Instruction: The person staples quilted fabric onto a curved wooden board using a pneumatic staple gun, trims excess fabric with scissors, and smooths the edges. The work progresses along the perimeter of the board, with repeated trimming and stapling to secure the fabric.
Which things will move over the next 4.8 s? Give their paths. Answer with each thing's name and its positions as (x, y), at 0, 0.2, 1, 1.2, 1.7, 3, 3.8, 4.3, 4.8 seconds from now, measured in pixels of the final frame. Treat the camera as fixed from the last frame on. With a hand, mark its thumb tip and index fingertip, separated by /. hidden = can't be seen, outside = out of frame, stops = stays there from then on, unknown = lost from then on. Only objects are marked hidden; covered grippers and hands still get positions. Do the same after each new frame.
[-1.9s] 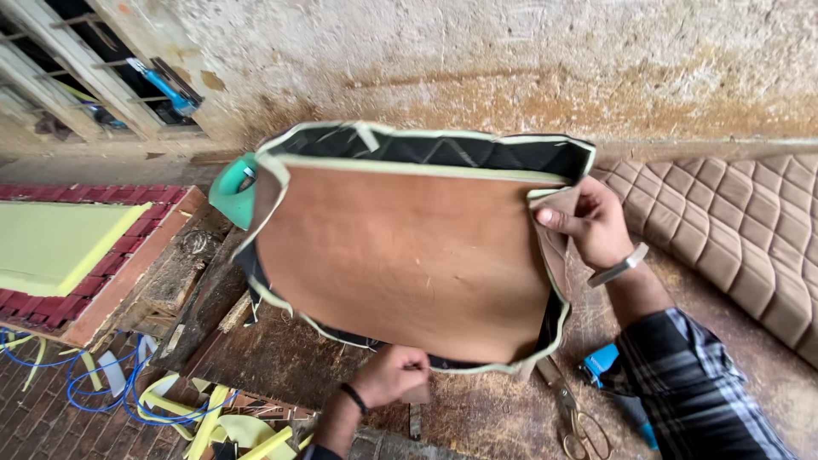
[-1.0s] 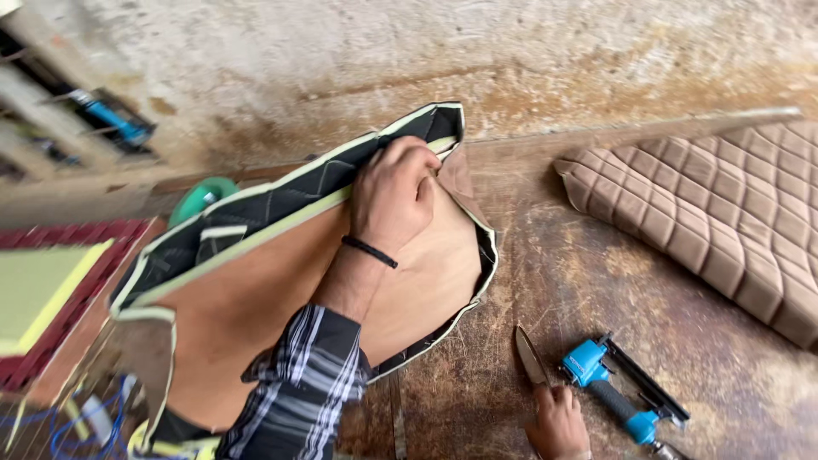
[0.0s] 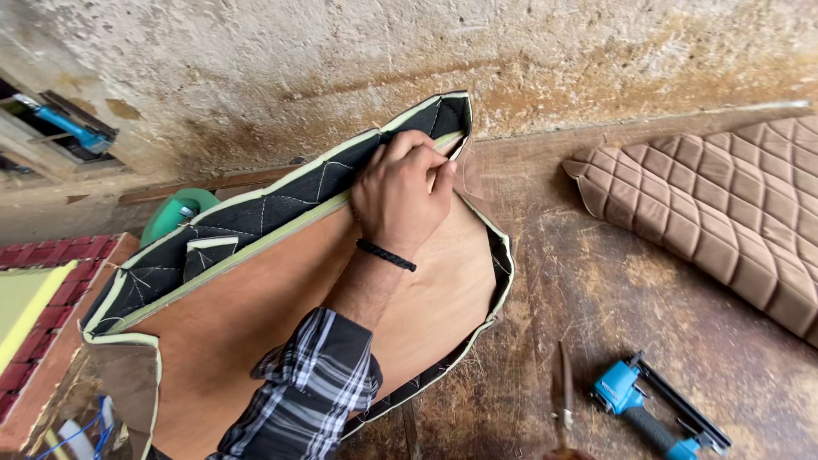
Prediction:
wooden board with brown quilted cover: (307, 294) (321, 290) (378, 261) (374, 262) (352, 277) (371, 323) (396, 304) (403, 298) (391, 305)
large brass-handled scissors: (562, 415) (495, 364) (424, 257) (434, 248) (475, 266) (559, 342) stops
left hand: (451, 164)/(437, 169) (448, 161)/(434, 164) (440, 161)/(423, 163) (442, 166)/(424, 168) (445, 179)/(431, 178) (510, 158)/(530, 164) (575, 179)/(564, 197) (584, 183)/(562, 188) (587, 186)/(582, 168)
right hand: (534, 410)/(542, 417) (492, 404)/(483, 407) (428, 307)/(413, 319) (437, 296)/(423, 306) (472, 309)/(469, 316) (526, 203)/(564, 187) (604, 208)/(569, 211) (708, 216)/(651, 239) (575, 212)/(553, 241)

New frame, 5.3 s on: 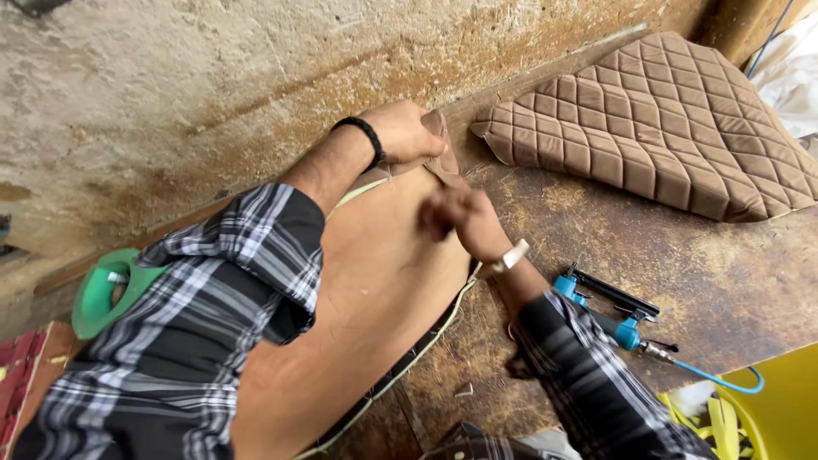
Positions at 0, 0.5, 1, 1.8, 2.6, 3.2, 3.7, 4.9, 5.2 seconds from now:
wooden board with brown quilted cover: (351, 294) (360, 288) (357, 293) (349, 297) (345, 283) (354, 263) (342, 276) (384, 255) (373, 263)
large brass-handled scissors: (505, 287) (505, 287) (505, 287) (505, 287) (505, 287) (512, 275) (490, 347) (364, 299) (359, 372)
blue pneumatic staple gun: (601, 307) (585, 286) (569, 223) (506, 210) (607, 296) (570, 326) stops
left hand: (440, 148)/(432, 148) (448, 155)/(431, 125) (446, 168)/(437, 121) (434, 185)/(434, 127) (242, 281)/(185, 270) (207, 339)/(188, 332) (262, 320)/(226, 292) (250, 236)/(247, 237) (260, 284)/(224, 275)
right hand: (446, 205)/(444, 220) (567, 312)/(589, 281) (533, 243)/(532, 221) (490, 216)/(487, 198) (553, 310)/(551, 284) (512, 310)/(519, 284) (479, 372)/(490, 365) (375, 334)/(408, 324) (397, 402)/(402, 401)

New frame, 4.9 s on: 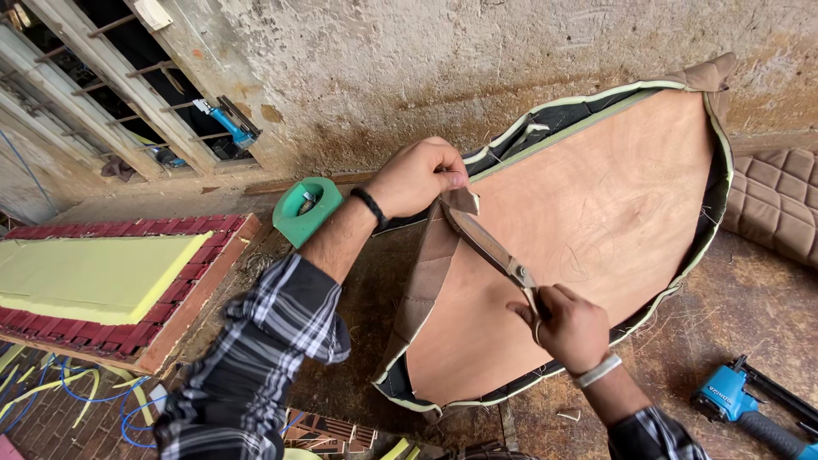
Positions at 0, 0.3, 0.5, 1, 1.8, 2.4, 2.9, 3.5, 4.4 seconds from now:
wooden board with brown quilted cover: (569, 236) (565, 235) (567, 244) (574, 242) (541, 237) (539, 245) (562, 258) (534, 249) (525, 232)
large brass-handled scissors: (520, 275) (496, 333) (479, 328) (452, 286) (627, 401) (698, 354) (673, 299) stops
small black and brown fabric scrap: hidden hidden hidden (422, 226) (401, 224) hidden hidden (546, 366) (546, 366)
left hand: (461, 178)/(455, 180) (457, 218)/(434, 199) (442, 218)/(422, 199) (407, 225)/(382, 220) (392, 209)/(394, 208) (455, 248)/(428, 236) (476, 274)/(447, 263) (432, 244)/(441, 211) (436, 232)/(441, 212)
right hand: (511, 313)/(545, 319) (519, 379)/(515, 386) (516, 369)/(496, 383) (456, 334)/(460, 340) (621, 433)/(643, 438) (676, 355)/(678, 372) (571, 205)/(585, 175) (530, 299)/(528, 277) (472, 241)/(466, 273)

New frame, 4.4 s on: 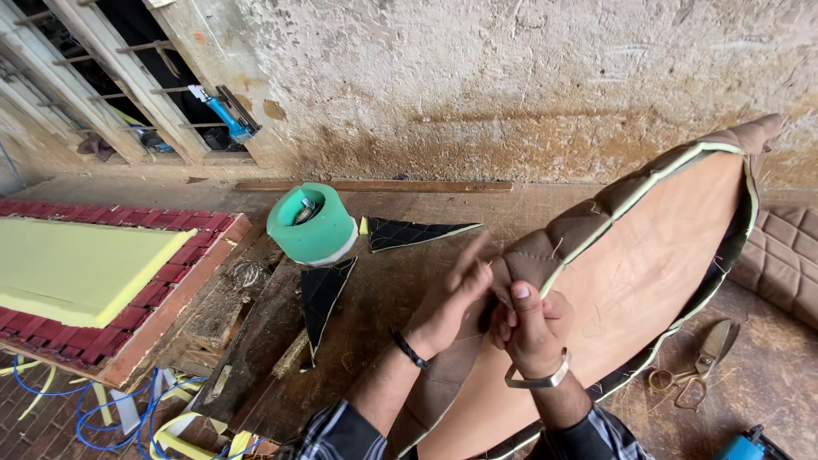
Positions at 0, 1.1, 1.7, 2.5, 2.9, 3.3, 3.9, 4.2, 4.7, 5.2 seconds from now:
wooden board with brown quilted cover: (594, 281) (594, 295) (606, 291) (583, 286) (589, 296) (638, 284) (632, 286) (621, 286) (615, 280) (585, 291)
blue pneumatic staple gun: (754, 448) (746, 458) (632, 362) (605, 345) (779, 315) outside outside outside outside (760, 251)
left hand: (493, 271)/(497, 247) (506, 287)/(496, 243) (520, 292)/(509, 243) (514, 290)/(506, 231) (580, 238)/(576, 215) (757, 157)/(746, 158) (711, 205)/(731, 145) (692, 209)/(716, 141) (695, 204)/(691, 157) (637, 219)/(657, 159)
right hand: (527, 283)/(515, 316) outside/(746, 442) (581, 388)/(584, 344) (579, 370)/(589, 330) (717, 340)/(726, 328) (757, 311)/(758, 284) outside (796, 243)/(796, 214) (753, 273)/(754, 234) (714, 294)/(708, 258)

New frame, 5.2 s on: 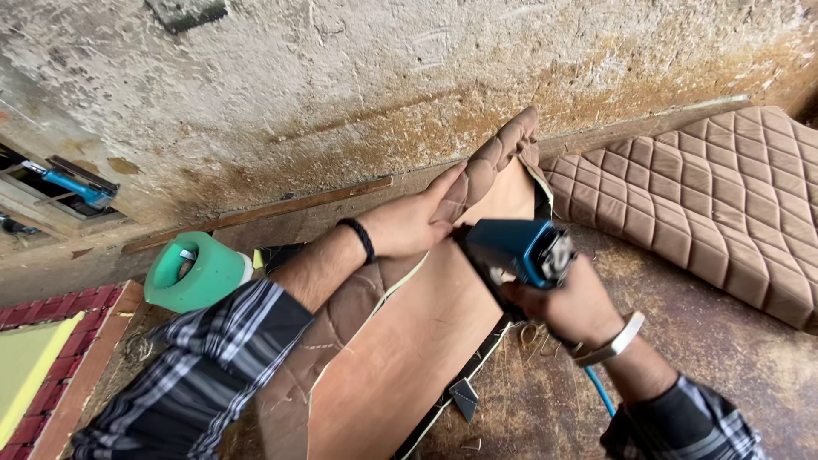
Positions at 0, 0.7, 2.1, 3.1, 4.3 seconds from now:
wooden board with brown quilted cover: (409, 313) (406, 314) (398, 316) (375, 293) (379, 338)
blue pneumatic staple gun: (514, 259) (517, 247) (455, 287) (505, 345) (703, 406)
left hand: (443, 228)/(453, 160) (437, 241)/(455, 156) (380, 287)/(393, 200) (292, 252)/(267, 239) outside/(623, 399)
right hand: (515, 291)/(512, 253) (504, 274)/(507, 244) (450, 320)/(450, 281) (494, 369)/(473, 336) (728, 427)/(700, 402)

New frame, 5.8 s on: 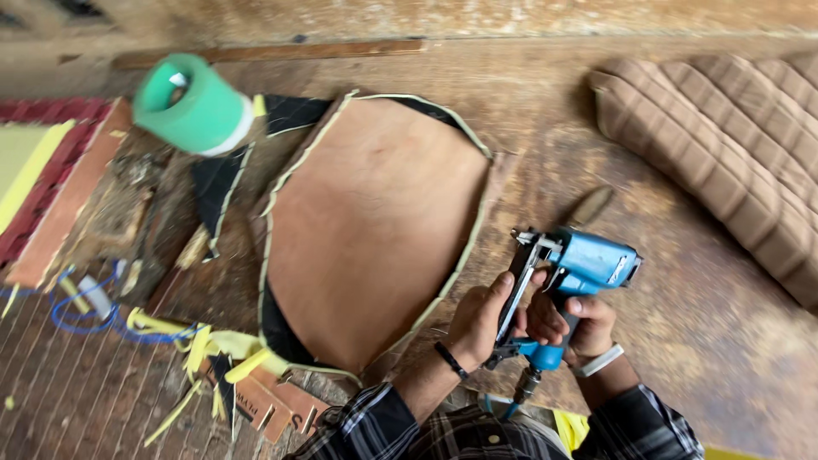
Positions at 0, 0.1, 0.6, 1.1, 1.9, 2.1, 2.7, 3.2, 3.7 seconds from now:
wooden board with brown quilted cover: (371, 230) (371, 230) (400, 221) (367, 186) (413, 178) (401, 183) (398, 189) (386, 189) (395, 187)
blue pneumatic staple gun: (569, 279) (527, 268) (405, 276) (416, 261) (418, 235) (441, 215) (461, 181) (445, 193) (407, 212)
left hand: (503, 275)/(536, 282) (467, 264)/(497, 285) (296, 227)/(278, 225) (268, 177)/(265, 183) (340, 171)/(357, 86) (356, 163)/(368, 60) (343, 170)/(360, 77) (333, 175)/(345, 76) (319, 115)/(355, 75)
right hand: (574, 301)/(536, 279) (527, 288)/(497, 269) (396, 301)/(402, 280) (402, 284)/(414, 283) (402, 272)/(409, 232) (432, 259)/(438, 209) (447, 227)/(446, 193) (426, 242)/(434, 196) (402, 263)/(408, 208)

